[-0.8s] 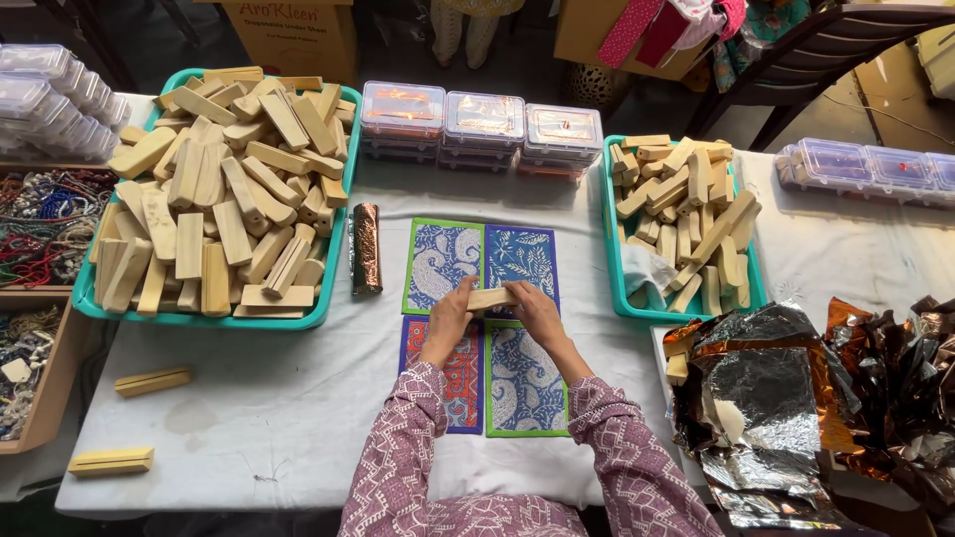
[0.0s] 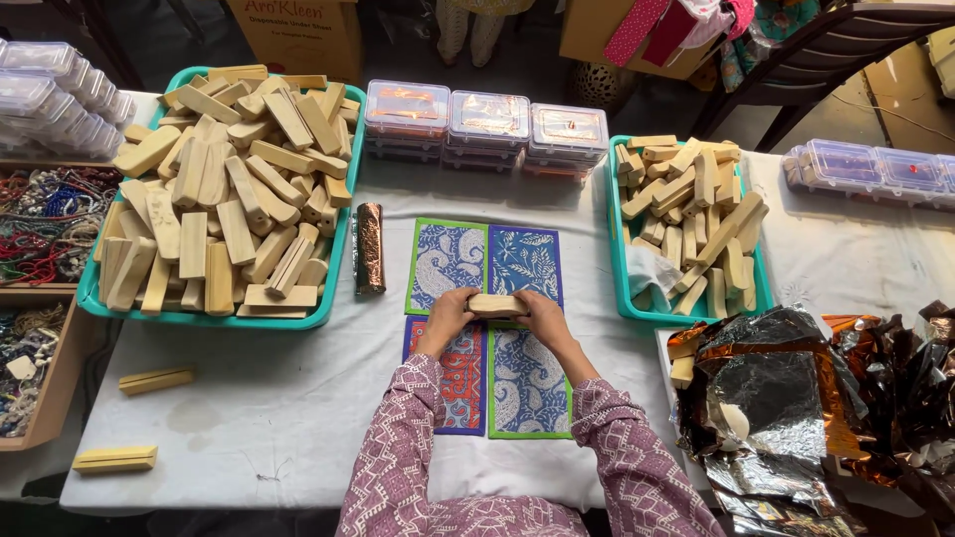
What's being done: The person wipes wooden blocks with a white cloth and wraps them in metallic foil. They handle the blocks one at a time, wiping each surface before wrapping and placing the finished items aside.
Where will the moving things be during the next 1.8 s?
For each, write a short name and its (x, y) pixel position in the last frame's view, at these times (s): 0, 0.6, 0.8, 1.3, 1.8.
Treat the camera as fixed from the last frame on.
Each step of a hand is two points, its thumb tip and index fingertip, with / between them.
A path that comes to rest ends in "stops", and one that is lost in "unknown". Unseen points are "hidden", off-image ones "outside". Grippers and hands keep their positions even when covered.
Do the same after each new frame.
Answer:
copper and silver foil sheet: (762, 395) (762, 395) (762, 395) (772, 390) (764, 375)
left hand: (475, 315)/(479, 291) (475, 319)/(470, 284) (456, 309)/(454, 294) (454, 316)/(456, 305) (454, 319)/(455, 309)
right hand: (513, 319)/(513, 296) (528, 321)/(543, 287) (662, 314)/(686, 307) (714, 370)/(726, 373) (748, 370)/(750, 356)

